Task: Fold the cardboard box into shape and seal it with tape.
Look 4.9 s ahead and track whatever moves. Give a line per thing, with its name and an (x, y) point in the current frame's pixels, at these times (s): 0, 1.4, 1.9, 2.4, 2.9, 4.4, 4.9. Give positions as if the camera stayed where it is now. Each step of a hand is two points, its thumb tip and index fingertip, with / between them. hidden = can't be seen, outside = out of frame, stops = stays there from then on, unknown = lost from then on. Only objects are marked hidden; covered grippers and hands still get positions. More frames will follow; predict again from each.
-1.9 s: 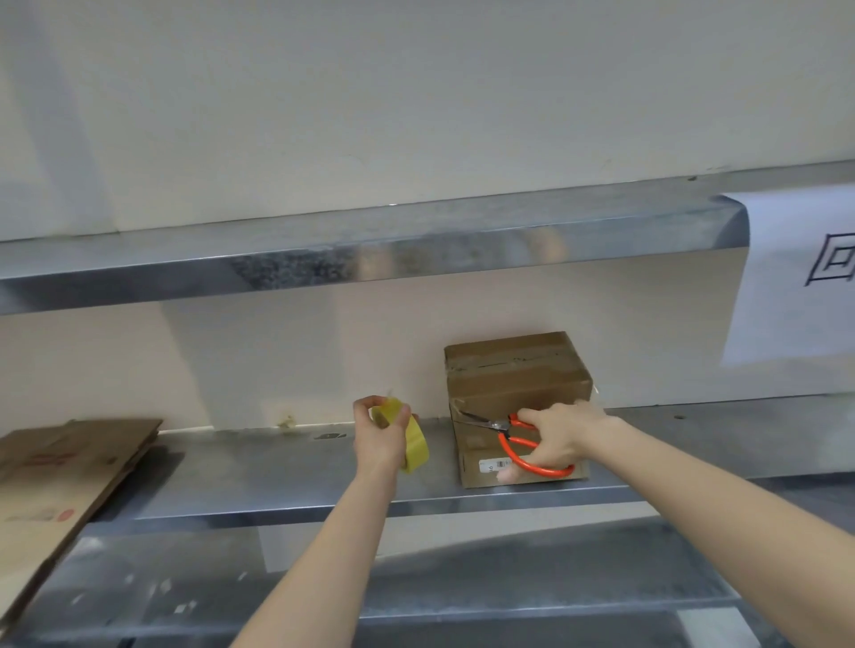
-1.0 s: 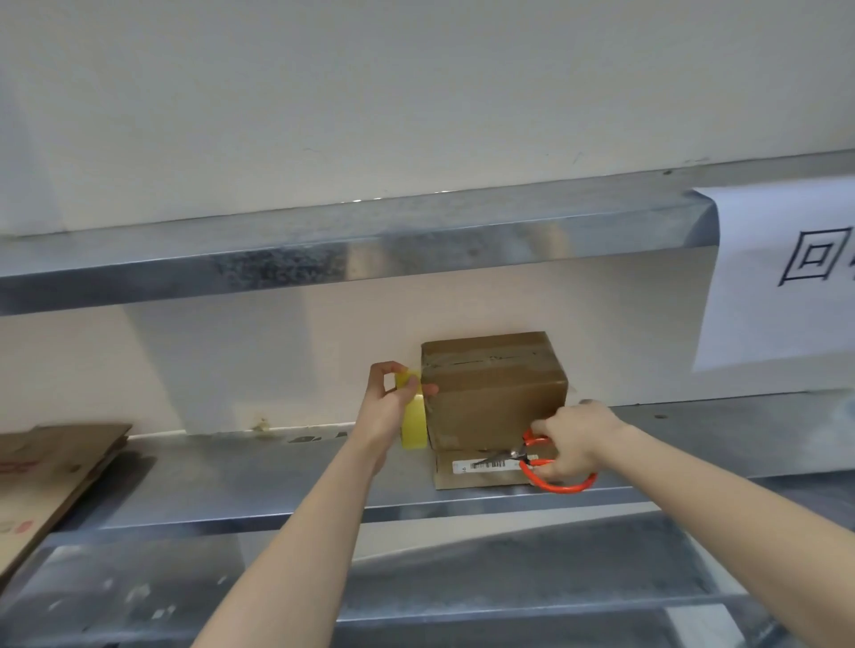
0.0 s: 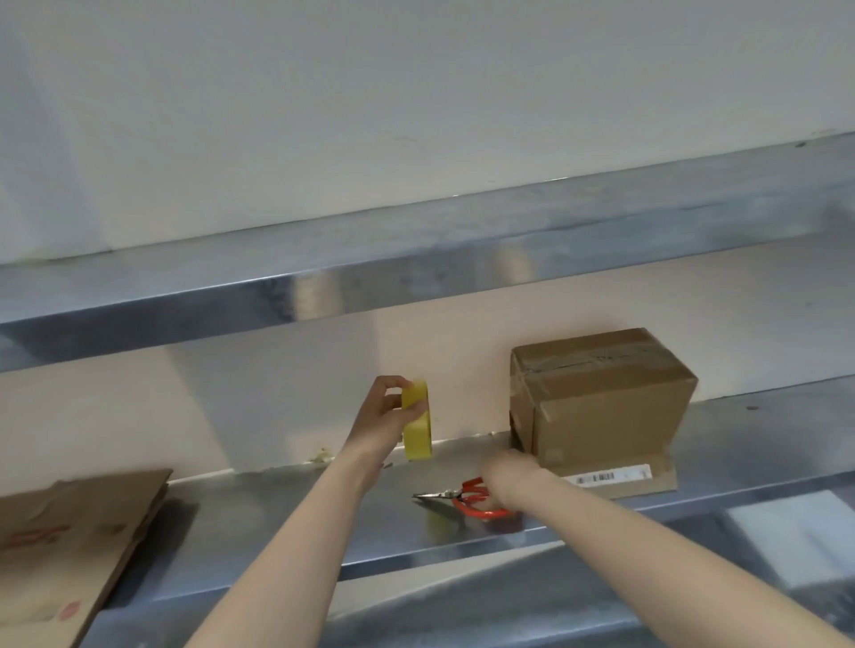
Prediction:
plain cardboard box with barcode label: (597, 408) (597, 408) (592, 415) (592, 420) (588, 418) (590, 422) (597, 430)
yellow tape roll: (417, 420) (448, 441) (476, 442) stops
left hand: (425, 403)/(416, 389) (440, 410)/(443, 402) (474, 394)/(461, 380) (546, 416)/(537, 389) (489, 369)/(488, 366) (542, 372)/(500, 352) (526, 389)/(518, 392)
right hand: (480, 473)/(478, 474) (542, 371)/(537, 370) (540, 401)/(553, 388) (550, 403)/(544, 384) (583, 344)/(613, 317) (563, 379)/(620, 331) (580, 395)/(636, 345)

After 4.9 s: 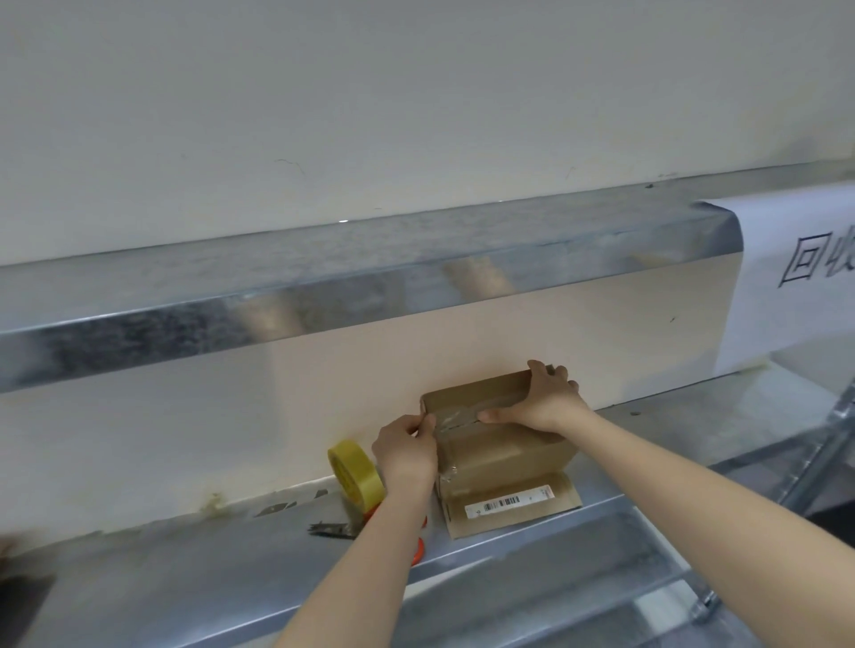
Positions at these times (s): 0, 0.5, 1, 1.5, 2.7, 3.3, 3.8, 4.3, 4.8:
plain cardboard box with barcode label: (501, 448) (502, 451) (499, 451) (493, 450) (514, 403) (520, 425) (519, 416) (524, 434) (595, 416)
left hand: (427, 414)/(422, 417) (437, 421)/(432, 430) (460, 435)/(438, 427) (417, 393)/(395, 381) (369, 388)/(375, 408) (364, 432)/(357, 419) (389, 433)/(372, 417) (406, 459)/(373, 420) (425, 460)/(398, 428)
right hand: (478, 417)/(531, 364) (475, 418)/(532, 368) (476, 416)/(534, 370) (514, 363)/(549, 356) (585, 394)/(583, 356) (566, 467)/(582, 372) (546, 478)/(587, 392) (545, 526)/(613, 398) (625, 500)/(713, 401)

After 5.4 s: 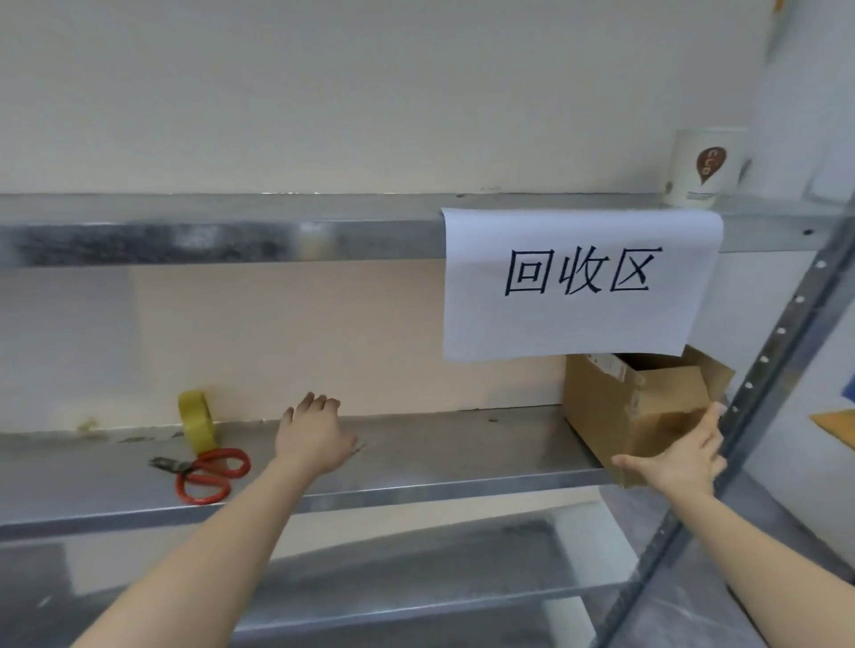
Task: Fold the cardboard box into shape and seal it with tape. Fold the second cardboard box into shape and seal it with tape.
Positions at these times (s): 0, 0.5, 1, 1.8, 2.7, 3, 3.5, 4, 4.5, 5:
plain cardboard box with barcode label: (639, 408) (651, 413) (613, 411) stops
cardboard box with red stripes: hidden hidden hidden outside outside outside outside outside outside (114, 506)
left hand: (355, 426)/(336, 395) (369, 422)/(349, 388) (330, 410)/(313, 375) (28, 418)/(29, 385) outside outside outside outside outside outside/(58, 423)
right hand: (615, 458)/(718, 405) (622, 460)/(729, 419) (593, 458)/(694, 424) (200, 428)/(273, 378) outside outside outside outside outside/(65, 395) (140, 448)/(218, 384)

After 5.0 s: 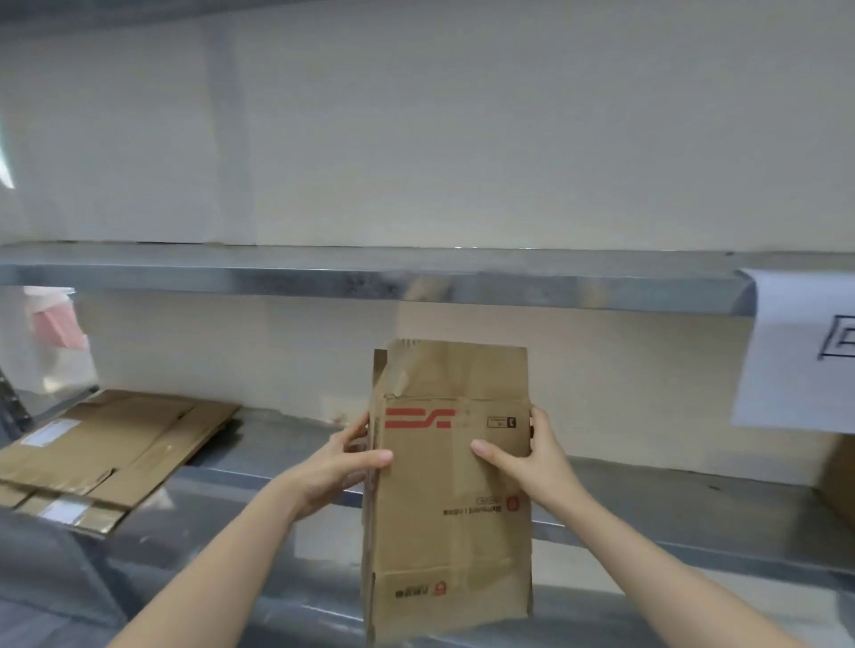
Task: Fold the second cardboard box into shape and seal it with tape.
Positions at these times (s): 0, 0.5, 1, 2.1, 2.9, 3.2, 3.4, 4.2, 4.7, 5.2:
cardboard box with red stripes: (450, 488) (639, 447) (555, 417) (563, 425) (568, 429) (567, 429) (563, 429) (550, 424) (565, 440) (565, 440)
yellow tape roll: (431, 437) (431, 437) (431, 437) (431, 437) (431, 437) (431, 437) (431, 437) (440, 404) (461, 366) (505, 406)
left hand: (397, 467)/(389, 415) (586, 464)/(556, 380) (532, 427)/(514, 379) (534, 375)/(489, 317) (524, 359)/(527, 356) (466, 371)/(474, 370) (448, 393)/(450, 390) (437, 391)/(428, 374) (431, 347)/(446, 348) (478, 334)/(482, 368)
right hand: (472, 446)/(507, 404) (662, 462)/(709, 389) (583, 419)/(630, 358) (605, 376)/(637, 326) (577, 369)/(589, 353) (578, 365)/(573, 355) (578, 365)/(571, 361) (547, 358)/(540, 354) (479, 383)/(476, 354) (493, 381)/(495, 388)

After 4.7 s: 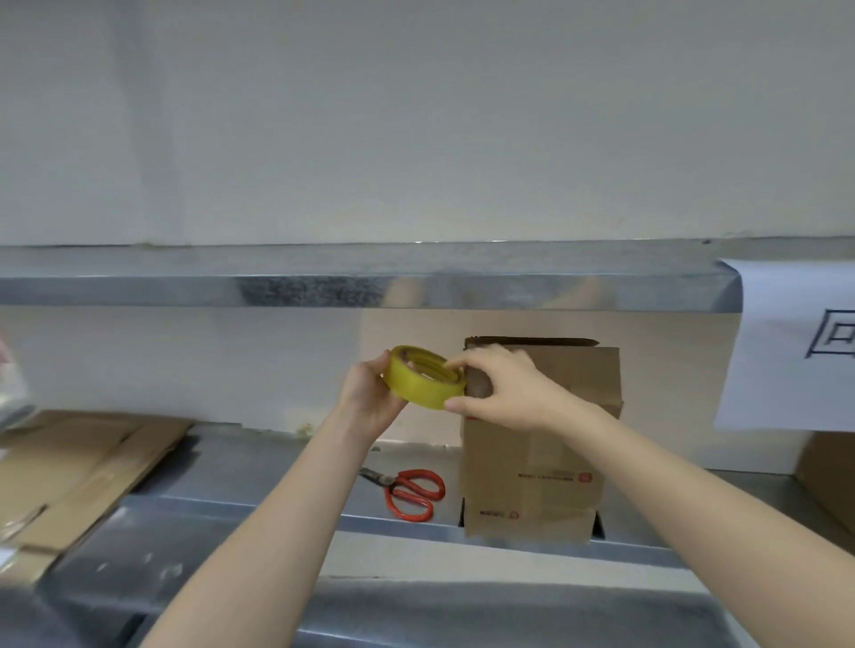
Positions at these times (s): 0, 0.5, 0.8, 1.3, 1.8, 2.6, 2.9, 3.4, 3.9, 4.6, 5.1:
yellow tape roll: (425, 377) (483, 453) (534, 435) (599, 424) (599, 394) (601, 393) (590, 379) (623, 373) (668, 368) (695, 392) (697, 373)
left hand: (391, 356)/(407, 357) (435, 348)/(446, 381) (479, 357)/(499, 382) (503, 330)/(538, 366) (525, 319)/(533, 329) (560, 361)/(559, 363) (542, 330)/(547, 339) (548, 344)/(554, 358) (585, 372)/(600, 378) (539, 388)/(535, 394) (488, 356)/(487, 361)
right hand: (443, 398)/(440, 364) (453, 405)/(457, 411) (503, 381)/(493, 411) (574, 378)/(561, 413) (557, 345)/(535, 377) (545, 382)/(537, 365) (541, 409)/(555, 405) (577, 391)/(631, 393) (617, 387)/(610, 387) (691, 399)/(688, 396) (714, 366)/(699, 375)

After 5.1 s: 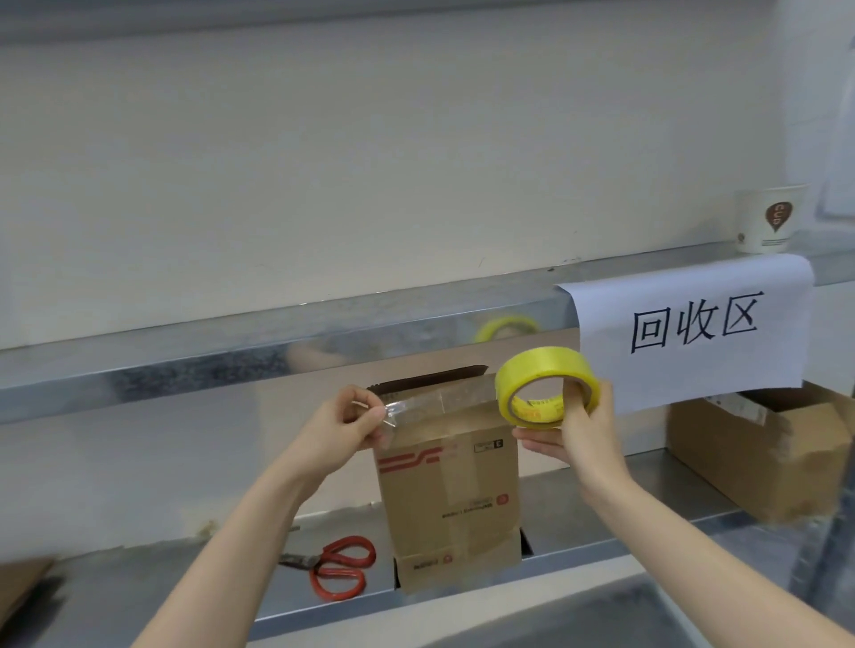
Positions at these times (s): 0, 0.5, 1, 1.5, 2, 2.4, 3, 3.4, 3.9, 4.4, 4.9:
cardboard box with red stripes: (449, 481) (449, 481) (449, 481) (455, 473) (455, 474) (454, 473) (451, 470) (461, 474) (467, 473) (466, 476) (442, 485)
yellow tape roll: (546, 387) (528, 379) (500, 376) (485, 382) (477, 374) (469, 375) (467, 376) (486, 387) (497, 390) (503, 391) (493, 405)
left hand: (383, 405)/(383, 410) (374, 425)/(372, 431) (367, 416)/(371, 413) (353, 414)/(363, 415) (359, 412)/(366, 415) (356, 413)/(361, 416) (358, 417)/(366, 421) (386, 421)/(382, 432) (394, 412)/(398, 414) (417, 408)/(409, 425) (390, 416)/(386, 433)
right hand: (570, 375)/(562, 384) (513, 392)/(518, 397) (514, 371)/(503, 378) (497, 374)/(486, 366) (497, 361)/(495, 367) (492, 355)/(499, 360) (488, 354)/(499, 365) (503, 370)/(509, 380) (517, 379)/(517, 380) (524, 383)/(524, 388) (481, 409)/(499, 411)

